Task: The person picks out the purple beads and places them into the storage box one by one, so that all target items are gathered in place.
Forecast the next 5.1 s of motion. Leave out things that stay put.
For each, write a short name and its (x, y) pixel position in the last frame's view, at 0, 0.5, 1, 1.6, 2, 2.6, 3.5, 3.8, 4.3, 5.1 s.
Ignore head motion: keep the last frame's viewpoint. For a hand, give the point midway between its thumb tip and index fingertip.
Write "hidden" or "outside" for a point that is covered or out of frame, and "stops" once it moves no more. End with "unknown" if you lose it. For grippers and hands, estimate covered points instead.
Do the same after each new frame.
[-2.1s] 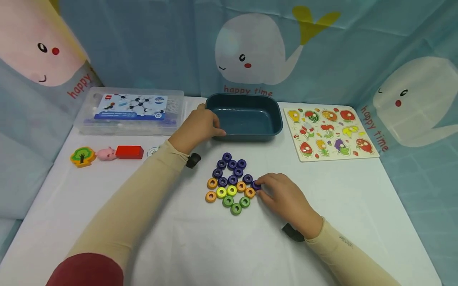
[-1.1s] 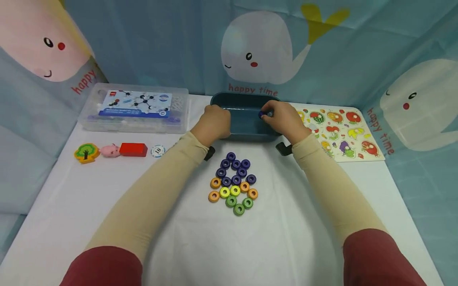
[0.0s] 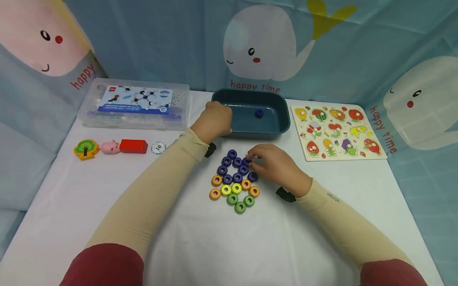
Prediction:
purple ring bead: (247, 160) (247, 161) (263, 116) (261, 116) (261, 114) (261, 109) stops
purple ring bead: (232, 154) (232, 154) (232, 154) (232, 154) (232, 154) (231, 154) (263, 120) hidden hidden (258, 116)
right hand: (245, 164) (245, 165) (259, 119) (258, 114) (245, 132) (225, 155) (260, 123) (258, 118) (256, 113) (250, 182)

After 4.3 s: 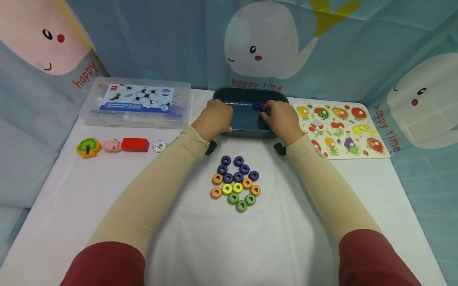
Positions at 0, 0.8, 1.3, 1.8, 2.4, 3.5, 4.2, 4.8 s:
purple ring bead: (254, 175) (253, 176) (251, 174) (265, 121) (266, 113) stops
purple ring bead: (244, 168) (244, 168) (244, 168) (244, 168) (244, 168) (243, 168) (260, 134) (266, 117)
right hand: (258, 112) (251, 181) (250, 178) (263, 125) (262, 111) (243, 174) (257, 139) (263, 118)

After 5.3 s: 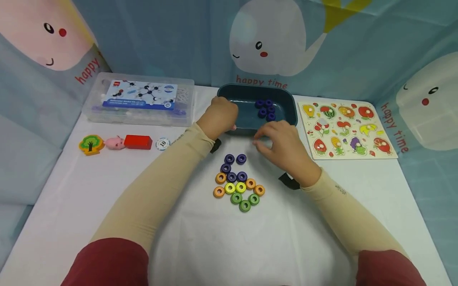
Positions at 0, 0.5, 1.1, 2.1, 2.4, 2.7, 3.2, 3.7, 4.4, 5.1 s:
purple ring bead: (241, 159) (241, 159) (252, 139) (265, 114) stops
purple ring bead: (229, 159) (229, 159) (229, 159) (229, 159) (229, 159) (229, 159) (227, 159) (246, 140) (281, 112) (279, 114)
right hand: (251, 142) (236, 164) (247, 141) (260, 113) (256, 115) (233, 158) (226, 162) (244, 143) (277, 111) (273, 112)

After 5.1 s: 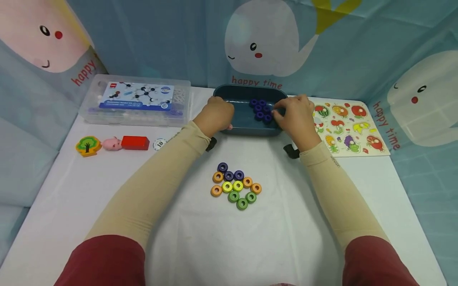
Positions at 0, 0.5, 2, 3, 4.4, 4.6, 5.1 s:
purple ring bead: (239, 175) (237, 175) (248, 116) (246, 109) stops
purple ring bead: (223, 167) (223, 167) (223, 167) (221, 166) (252, 116) stops
right hand: (268, 111) (236, 179) (244, 114) (219, 171) (249, 116) (248, 115) (241, 134)

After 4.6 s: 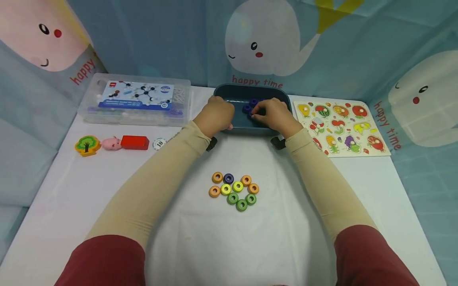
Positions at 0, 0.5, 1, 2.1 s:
purple ring bead: (228, 178) (228, 178) (227, 178) (255, 121)
right hand: (248, 115) (241, 134) (225, 183) (250, 121)

